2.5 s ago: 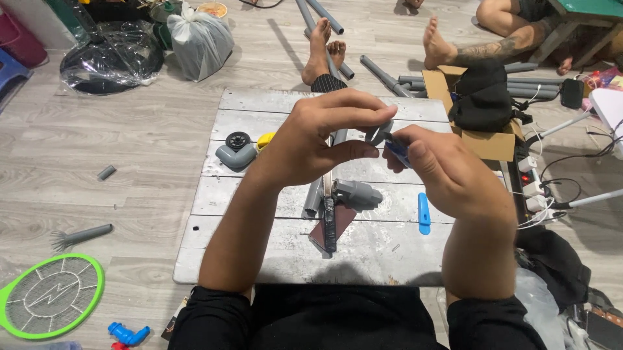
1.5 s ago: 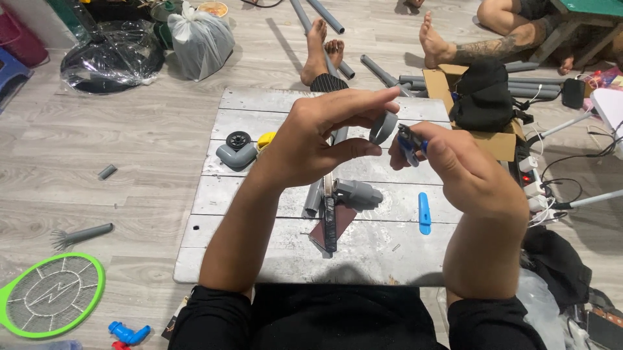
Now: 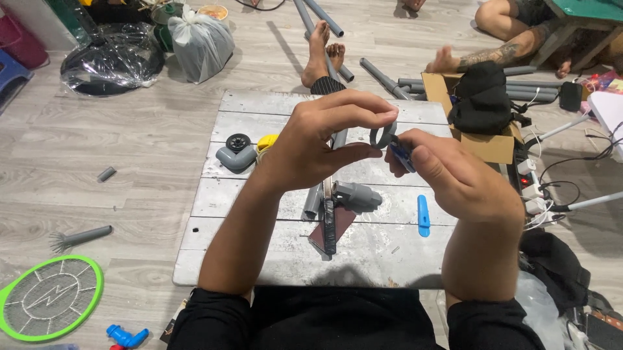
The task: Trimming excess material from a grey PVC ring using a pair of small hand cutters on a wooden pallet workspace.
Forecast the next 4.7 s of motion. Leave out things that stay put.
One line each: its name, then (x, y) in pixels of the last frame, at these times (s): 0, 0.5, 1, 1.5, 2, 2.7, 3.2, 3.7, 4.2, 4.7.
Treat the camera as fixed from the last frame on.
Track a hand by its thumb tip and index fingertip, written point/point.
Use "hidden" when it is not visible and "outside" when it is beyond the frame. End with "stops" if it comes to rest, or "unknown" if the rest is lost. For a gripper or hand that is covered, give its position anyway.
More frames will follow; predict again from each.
left hand: (381, 158)/(391, 124) (382, 154)/(393, 123) (383, 160)/(393, 119) (383, 155)/(389, 120) (381, 157)/(386, 120) (384, 164)/(386, 131) (384, 164)/(388, 130) (381, 161)/(385, 130) (379, 161)/(385, 131) (380, 159)/(380, 131)
right hand: (419, 151)/(393, 166) (416, 151)/(393, 166) (414, 152)/(391, 159) (412, 154)/(389, 163) (413, 152)/(388, 158) (408, 160)/(397, 167) (411, 159)/(397, 173) (411, 158)/(385, 150) (407, 158)/(387, 150) (405, 157)/(387, 148)

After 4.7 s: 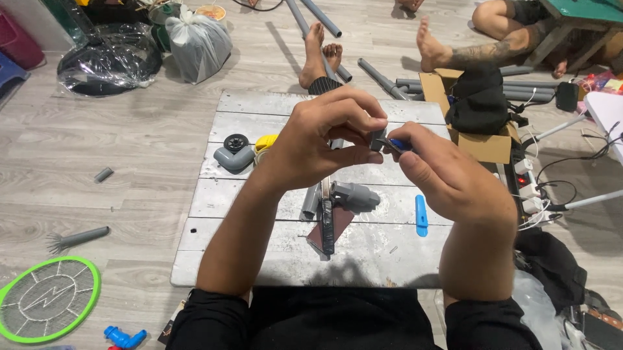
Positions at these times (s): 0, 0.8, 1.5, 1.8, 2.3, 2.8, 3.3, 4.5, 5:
blue-handled hand cutters: (397, 145) (398, 149) (397, 152) (398, 152) (395, 150) (395, 153) (400, 156) (396, 156) (403, 156)
right hand: (404, 158)/(386, 150) (404, 160)/(390, 157) (402, 164)/(397, 169) (410, 162)/(389, 165) (404, 162)/(381, 155) (403, 164)/(388, 165) (408, 162)/(402, 179) (405, 169)/(385, 165) (399, 173)/(382, 153)

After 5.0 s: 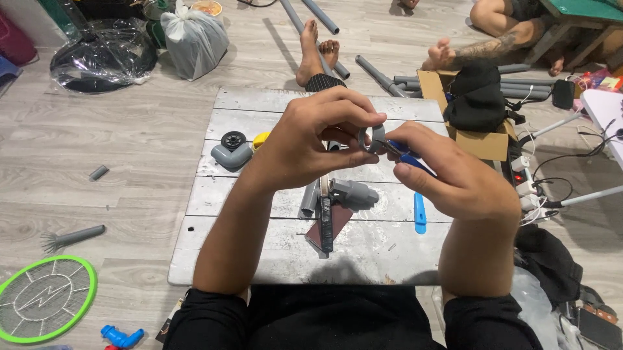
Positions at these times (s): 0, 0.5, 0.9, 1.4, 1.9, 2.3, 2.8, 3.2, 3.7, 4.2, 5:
blue-handled hand cutters: (402, 152) (400, 148) (398, 148) (396, 152) (397, 157) (393, 149) (397, 153) (398, 158) (390, 151) (405, 158) (436, 147)
left hand: (374, 161)/(385, 123) (377, 156)/(384, 114) (377, 159)/(385, 118) (376, 165)/(384, 127) (375, 174)/(387, 134) (375, 164)/(384, 126) (377, 167)/(387, 132) (378, 172)/(385, 135) (373, 161)/(383, 131) (383, 172)/(389, 135) (372, 157)/(385, 119)
right hand: (398, 168)/(381, 148) (422, 140)/(382, 138) (416, 141)/(387, 140) (410, 142)/(394, 169) (410, 145)/(403, 178) (411, 143)/(387, 150) (410, 147)/(396, 166) (411, 146)/(404, 178) (408, 147)/(386, 153) (414, 146)/(405, 179) (418, 147)/(392, 149)

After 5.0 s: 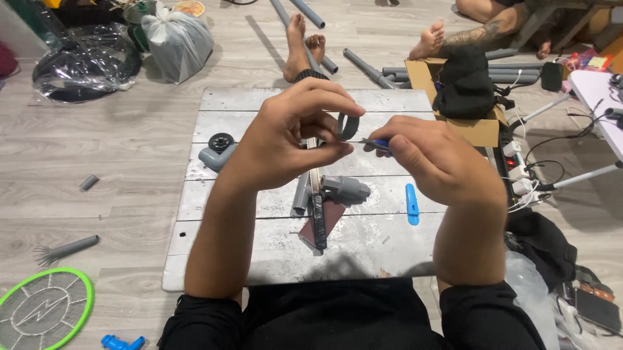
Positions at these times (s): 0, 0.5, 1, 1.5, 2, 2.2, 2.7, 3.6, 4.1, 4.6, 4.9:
grey PVC ring: (348, 126) (348, 127) (351, 134) (349, 137) (349, 138) (350, 137) (286, 84) (281, 89) (290, 102) stops
blue-handled hand cutters: (380, 144) (380, 143) (384, 145) (375, 151) (372, 153) (373, 153) (370, 110) (370, 148) stops
left hand: (350, 154)/(358, 115) (346, 160)/(353, 105) (350, 161)/(358, 116) (351, 161)/(359, 123) (349, 165)/(356, 124) (348, 163)/(357, 124) (299, 106)/(290, 65) (292, 116)/(278, 67) (300, 130)/(287, 78) stops
right hand: (395, 141)/(371, 144) (393, 154)/(369, 144) (384, 159)/(368, 143) (395, 148)/(369, 157) (385, 138)/(376, 170) (386, 139)/(377, 171) (360, 120)/(363, 124) (585, 45)/outside (565, 40)/(528, 10) (581, 41)/outside outside

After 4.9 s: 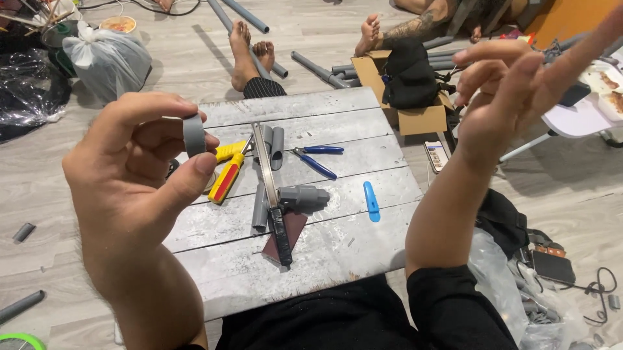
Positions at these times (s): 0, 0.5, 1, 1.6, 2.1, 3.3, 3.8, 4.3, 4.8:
grey PVC ring: (194, 135) (199, 135) (212, 140) (216, 132) (241, 135) (263, 142) (262, 148) (277, 154) (276, 148)
left hand: (214, 163)/(184, 110) (216, 164)/(187, 108) (229, 165)/(203, 117) (235, 160)/(211, 110) (256, 157)/(252, 121) (271, 164)/(267, 122) (269, 166)/(267, 127) (281, 172)/(280, 139) (279, 166)/(280, 137)
right hand: (541, 63)/(617, 26) (450, 37)/(466, 9) (423, 51)/(428, 43) (426, 45)/(437, 28) (422, 49)/(433, 29) (325, 174)/(292, 151) (324, 180)/(289, 165) (312, 183)/(306, 194) (304, 178)/(317, 187)

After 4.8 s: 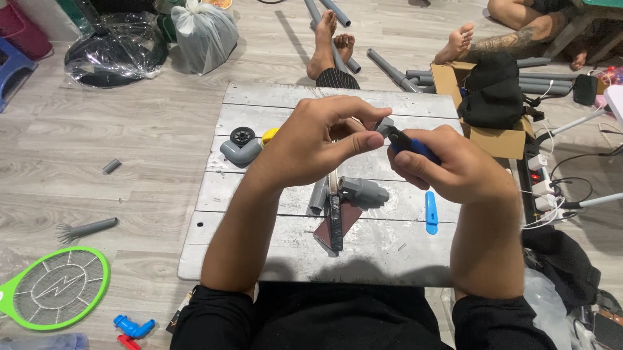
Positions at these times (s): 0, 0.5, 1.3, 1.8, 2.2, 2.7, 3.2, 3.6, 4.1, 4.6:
blue-handled hand cutters: (409, 146) (411, 153) (419, 151) (433, 147) (425, 156) (418, 153) (422, 150) (417, 162) (414, 156) (418, 156)
left hand: (383, 144)/(387, 118) (382, 155)/(389, 117) (390, 149)/(398, 113) (391, 141)/(403, 105) (388, 152)/(401, 113) (386, 150)/(400, 115) (381, 149)/(396, 103) (378, 159)/(397, 124) stops
right hand: (399, 162)/(406, 174) (398, 174)/(393, 170) (389, 173)/(399, 158) (413, 172)/(409, 146) (401, 183)/(400, 160) (388, 183)/(399, 167) (400, 182)/(398, 160) (393, 186)/(398, 173) (386, 187)/(399, 170) (399, 189)/(401, 173)

